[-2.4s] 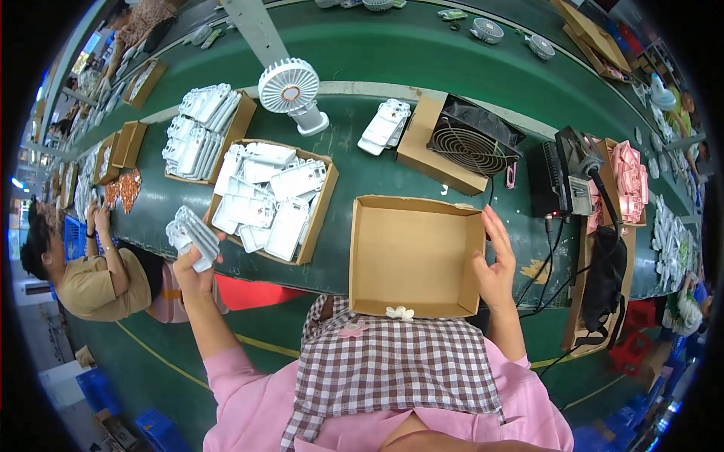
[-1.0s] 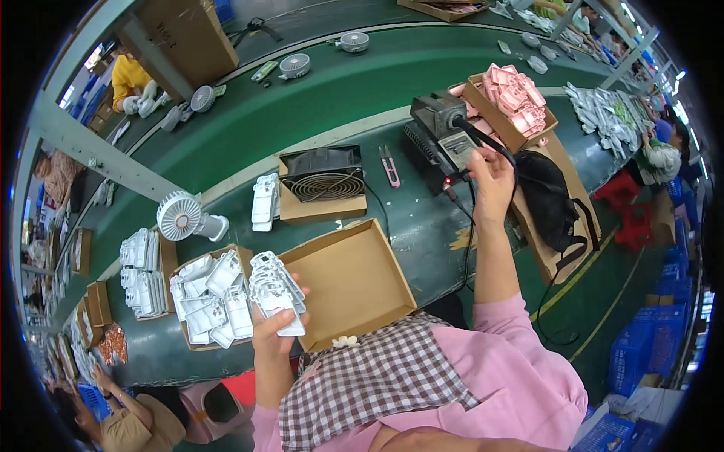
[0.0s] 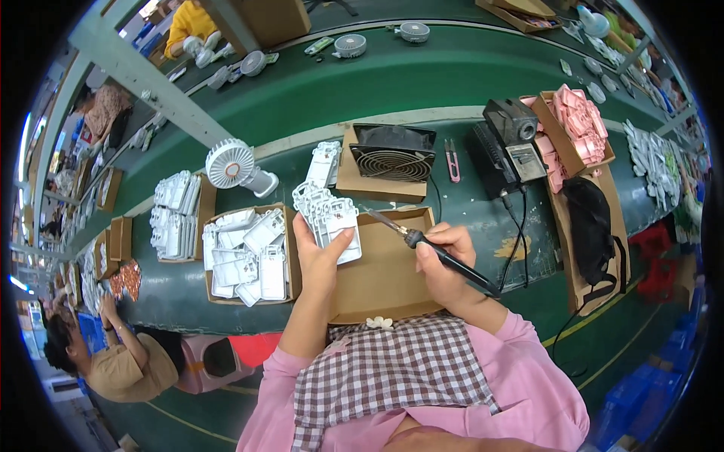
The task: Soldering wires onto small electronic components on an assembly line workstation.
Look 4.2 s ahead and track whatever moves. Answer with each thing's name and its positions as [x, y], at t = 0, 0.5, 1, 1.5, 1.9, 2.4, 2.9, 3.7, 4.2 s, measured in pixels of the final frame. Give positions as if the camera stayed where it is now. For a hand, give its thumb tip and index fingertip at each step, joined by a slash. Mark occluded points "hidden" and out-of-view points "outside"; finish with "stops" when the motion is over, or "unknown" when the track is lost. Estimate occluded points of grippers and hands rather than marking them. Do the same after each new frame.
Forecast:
black soldering iron: [434, 250] [415, 245] [411, 247] [412, 246] [411, 246] [409, 246] [410, 247] [411, 253] [409, 254]
right hand: [416, 246]/[431, 238] [403, 239]/[414, 236] [397, 242]/[411, 238] [397, 242]/[410, 237] [398, 244]/[409, 238] [393, 246]/[406, 239] [395, 245]/[408, 238] [401, 249]/[411, 243] [400, 245]/[410, 244]

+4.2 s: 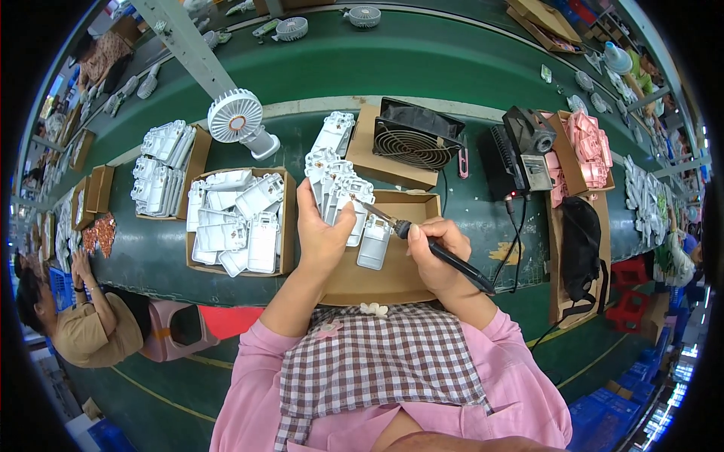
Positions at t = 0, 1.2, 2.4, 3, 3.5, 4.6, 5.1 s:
right hand: [408, 231]/[418, 232] [407, 230]/[417, 230] [405, 229]/[415, 231] [405, 228]/[414, 232] [406, 228]/[415, 230] [420, 233]/[434, 231] [405, 229]/[420, 231]

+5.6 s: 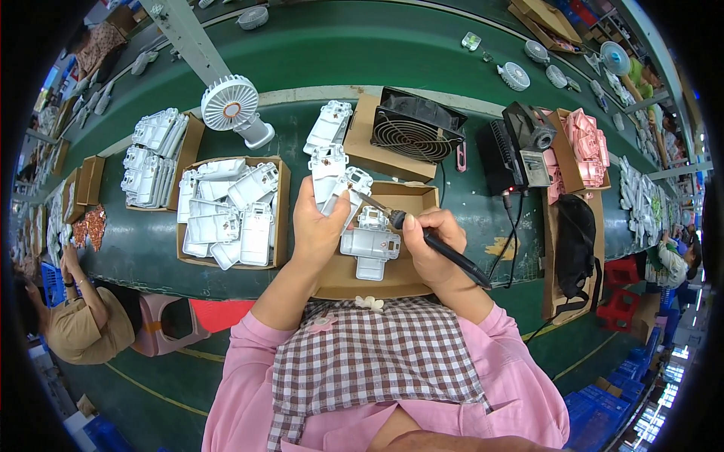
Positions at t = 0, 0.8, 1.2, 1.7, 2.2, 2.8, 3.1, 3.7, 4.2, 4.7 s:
stack of white plastic casings: [337, 182] [339, 183] [340, 184] [344, 189] [345, 191] [347, 192] [349, 193] [353, 194] hidden hidden
left hand: [347, 194]/[338, 180] [350, 198]/[341, 183] [350, 199]/[341, 183] [343, 189]/[350, 190] [345, 191]/[352, 194] [347, 194]/[353, 195] [350, 196]/[355, 195] [351, 194]/[357, 196] [231, 221]/[235, 189] [198, 226]/[185, 215]

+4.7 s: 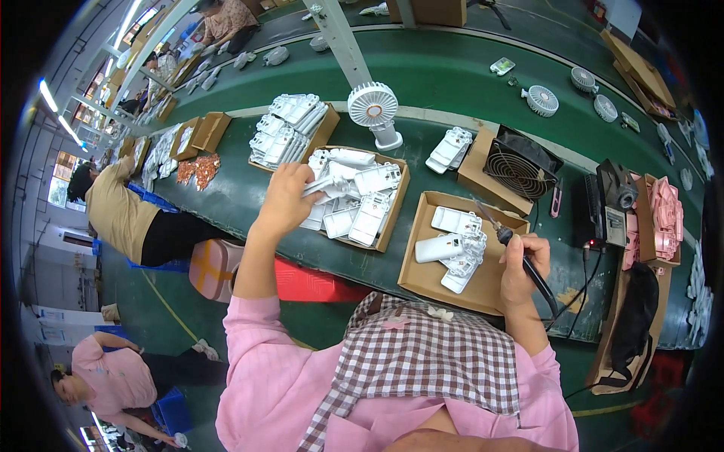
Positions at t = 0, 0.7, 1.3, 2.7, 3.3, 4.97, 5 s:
black soldering iron: [516, 251] [518, 250] [518, 250] [521, 269] [512, 264] stops
stack of white plastic casings: [321, 184] [376, 220] [318, 216] [440, 199] [452, 203] stops
left hand: [318, 196]/[310, 183] [380, 231]/[358, 202] [320, 217]/[317, 202] [453, 220]/[439, 184] [462, 222]/[438, 185] stops
right hand: [514, 239]/[517, 245] [516, 237]/[519, 244] [516, 238]/[518, 246] [520, 267]/[532, 259] [505, 252]/[512, 255] stops

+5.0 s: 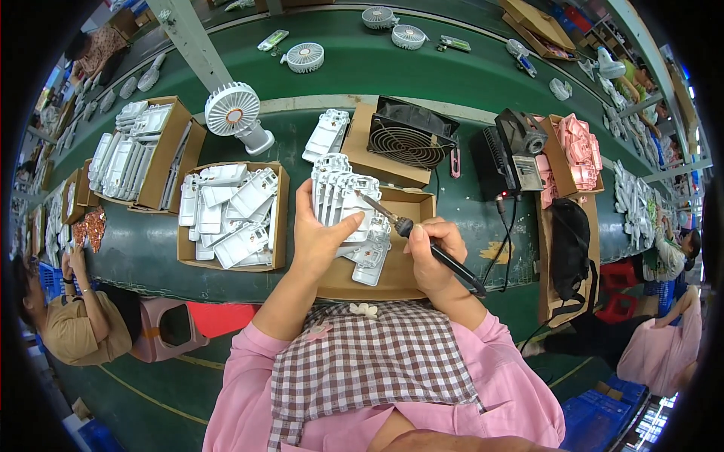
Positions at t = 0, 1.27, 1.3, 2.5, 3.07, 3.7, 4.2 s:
stack of white plastic casings: [344, 195] [315, 182] [311, 174] [335, 191] [339, 192] stops
left hand: [360, 215]/[322, 180] [333, 193]/[308, 163] [329, 187]/[304, 157] [341, 200]/[332, 184] [344, 205]/[329, 183] stops
right hand: [411, 232]/[419, 233] [426, 239]/[432, 235] [426, 240]/[432, 236] [411, 238]/[422, 234] [404, 228]/[413, 231] stops

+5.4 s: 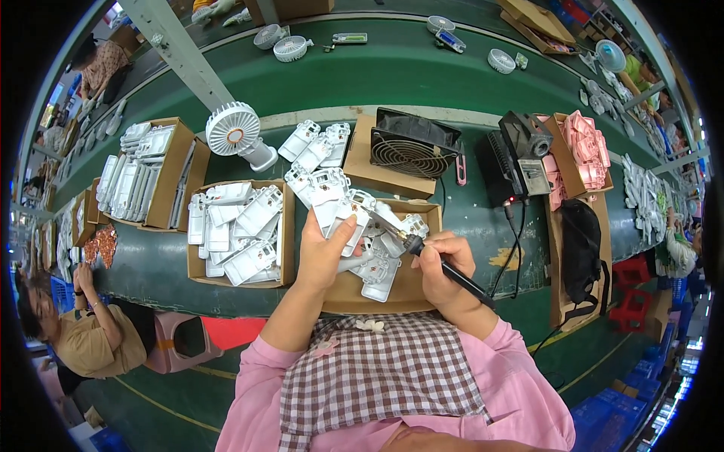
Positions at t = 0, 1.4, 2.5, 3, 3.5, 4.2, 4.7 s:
stack of white plastic casings: [339, 207] [340, 207] [350, 211] [354, 215] [354, 215] [359, 218] [347, 212]
left hand: [351, 218]/[343, 203] [353, 221]/[343, 205] [350, 216]/[355, 209] [351, 221]/[354, 223] [353, 223]/[356, 217] [357, 225]/[359, 220] [358, 222]/[351, 209]
right hand: [420, 250]/[430, 246] [413, 241]/[421, 243] [417, 243]/[425, 242] [411, 240]/[418, 240] [410, 241]/[419, 241] [409, 241]/[418, 241] [416, 246]/[425, 244]

